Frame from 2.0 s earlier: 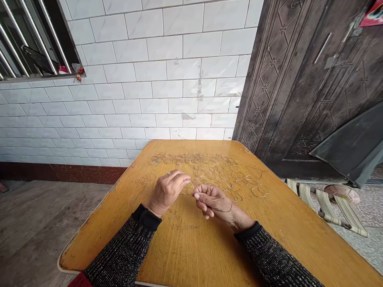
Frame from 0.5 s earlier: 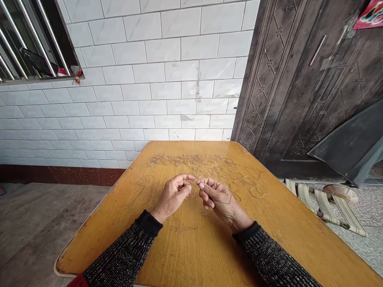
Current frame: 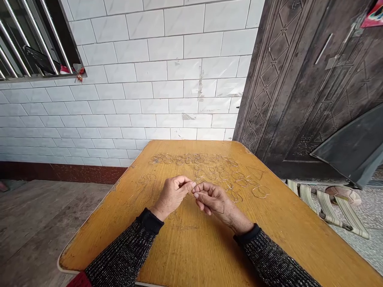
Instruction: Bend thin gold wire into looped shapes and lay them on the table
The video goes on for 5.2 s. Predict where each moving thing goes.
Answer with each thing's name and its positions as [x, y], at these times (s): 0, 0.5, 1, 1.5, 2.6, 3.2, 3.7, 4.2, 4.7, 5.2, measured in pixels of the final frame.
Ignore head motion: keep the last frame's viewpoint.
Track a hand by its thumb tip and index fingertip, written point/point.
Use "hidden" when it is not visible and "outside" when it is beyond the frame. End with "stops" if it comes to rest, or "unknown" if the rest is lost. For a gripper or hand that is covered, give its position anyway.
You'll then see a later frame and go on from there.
thin gold wire: [195, 187] [195, 187] [195, 186] [194, 185] [198, 183] [195, 189] [193, 190] [194, 188] [189, 188] [185, 186]
left hand: [195, 184]/[193, 191] [194, 182]/[192, 191] [193, 182]/[192, 190] [190, 176]/[192, 184] [190, 179]/[192, 182] [195, 184]/[193, 188] [190, 177]/[187, 182] [192, 178]/[189, 183] [182, 172]/[179, 177] [178, 170]/[175, 175]
right hand: [193, 193]/[196, 196] [194, 191]/[195, 196] [192, 191]/[194, 195] [196, 188]/[198, 197] [203, 181]/[205, 191] [193, 191]/[195, 194] [193, 192]/[195, 198] [195, 188]/[193, 195] [196, 192]/[191, 197] [198, 197]/[187, 193]

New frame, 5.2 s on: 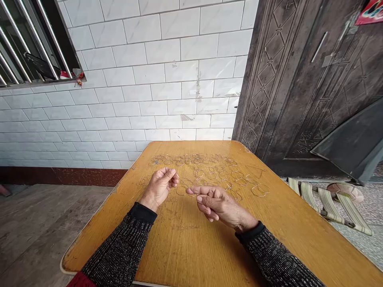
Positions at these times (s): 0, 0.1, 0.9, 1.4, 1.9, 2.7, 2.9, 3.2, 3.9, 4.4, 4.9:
thin gold wire: [184, 187] [185, 187] [185, 187] [185, 188] [196, 189] [189, 193] [189, 195] [202, 191] stops
left hand: [177, 171]/[174, 176] [176, 171]/[173, 176] [176, 171]/[173, 176] [175, 172]/[172, 175] [162, 164]/[171, 167] [189, 178]/[189, 181] [193, 183]/[192, 186] [203, 195]/[201, 199] [198, 185]/[204, 197] [201, 192]/[200, 194] [202, 194]/[199, 195]
right hand: [197, 197]/[186, 193] [196, 198]/[188, 197] [200, 199]/[188, 194] [201, 203]/[187, 193] [201, 188]/[192, 184] [188, 199]/[188, 199] [189, 197]/[191, 201] [202, 181]/[201, 183] [199, 185]/[202, 192] [200, 188]/[200, 189] [201, 189]/[200, 191]

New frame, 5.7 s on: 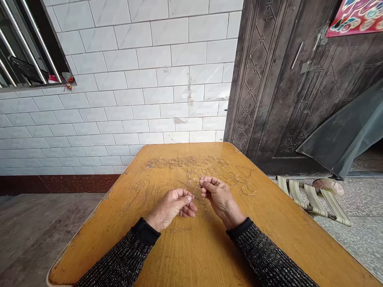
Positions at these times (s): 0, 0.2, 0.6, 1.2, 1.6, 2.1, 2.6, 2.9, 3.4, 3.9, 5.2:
thin gold wire: [196, 192] [196, 195] [192, 203] [141, 196] [144, 196] [140, 189] [140, 189] [140, 189] [140, 189] [140, 189] hidden
thin gold wire: hidden hidden hidden hidden hidden hidden [179, 199] [179, 199] [185, 198] [188, 192] [185, 183]
left hand: [194, 197]/[193, 201] [192, 199]/[191, 204] [184, 214]/[184, 218] [138, 199]/[139, 202] [140, 200]/[139, 203] [172, 192]/[173, 193] [171, 192]/[173, 192] [171, 196]/[175, 196] [172, 198]/[176, 197] [183, 181]/[185, 188] [175, 176]/[173, 175]
right hand: [199, 181]/[203, 183] [200, 181]/[204, 184] [196, 185]/[201, 188] [195, 183]/[196, 189] [195, 184]/[198, 191] [201, 179]/[203, 186] [193, 195]/[184, 195] [183, 206]/[182, 205] [196, 195]/[195, 199] [197, 188]/[197, 193] [192, 188]/[188, 188]

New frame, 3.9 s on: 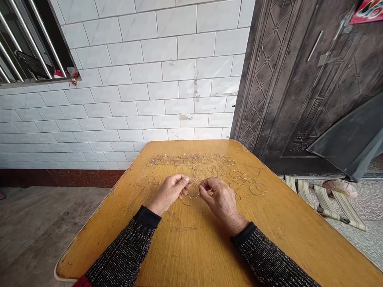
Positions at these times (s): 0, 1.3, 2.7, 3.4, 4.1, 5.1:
thin gold wire: [194, 191] [191, 181] [182, 188] [190, 187] [191, 188] [194, 185]
left hand: [189, 179]/[190, 186] [180, 174]/[178, 173] [177, 170]/[176, 171] [188, 177]/[188, 175] [190, 178]/[193, 180] [187, 174]/[190, 176]
right hand: [203, 186]/[202, 191] [199, 186]/[194, 187] [188, 200]/[183, 200] [190, 191]/[189, 196] [189, 193]/[188, 197] [194, 185]/[191, 191]

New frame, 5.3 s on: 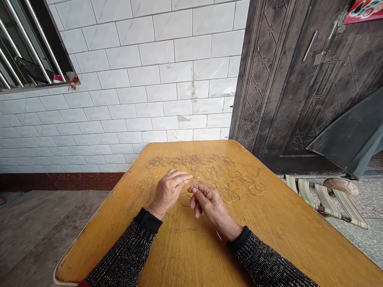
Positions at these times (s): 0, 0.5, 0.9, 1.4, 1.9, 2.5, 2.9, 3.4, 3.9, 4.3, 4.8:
thin gold wire: [193, 187] [192, 186] [190, 187] [195, 185] [194, 186] [190, 189] [186, 187] [181, 190] [189, 189] stops
left hand: [187, 181]/[193, 179] [185, 181]/[190, 180] [183, 178]/[187, 179] [170, 167]/[184, 170] [192, 180]/[194, 181] [188, 177]/[187, 180] [181, 173]/[179, 174] [172, 169]/[170, 171] [186, 177]/[186, 176] [188, 180]/[189, 179] [191, 181]/[190, 181]
right hand: [192, 187]/[188, 194] [192, 186]/[188, 191] [192, 189]/[190, 196] [195, 183]/[193, 189] [192, 185]/[191, 194] [189, 189]/[189, 195] [186, 190]/[188, 197] [183, 196]/[186, 203] [189, 191]/[191, 196] [187, 192]/[189, 198] [187, 193]/[188, 199]

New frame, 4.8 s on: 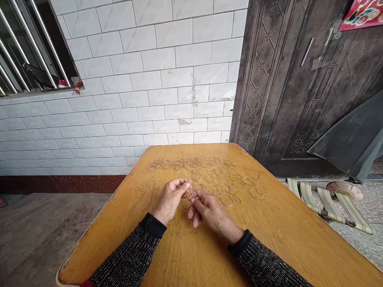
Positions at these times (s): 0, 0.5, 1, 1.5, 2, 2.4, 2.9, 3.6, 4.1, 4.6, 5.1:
thin gold wire: [191, 194] [192, 194] [192, 193] [205, 194] [199, 193] [199, 193] [199, 193] [202, 194] stops
left hand: [192, 184]/[192, 184] [194, 186]/[193, 187] [193, 186]/[193, 186] [206, 200]/[206, 202] [196, 186]/[195, 190] [198, 189]/[196, 195] [199, 189]/[196, 195] [197, 192]/[194, 187] [198, 191]/[193, 187] [197, 190]/[190, 178] [198, 191]/[191, 180]
right hand: [188, 196]/[189, 201] [188, 196]/[189, 202] [191, 193]/[192, 201] [204, 180]/[206, 187] [198, 187]/[202, 194] [198, 188]/[201, 195] [198, 187]/[198, 193] [202, 184]/[204, 193] stops

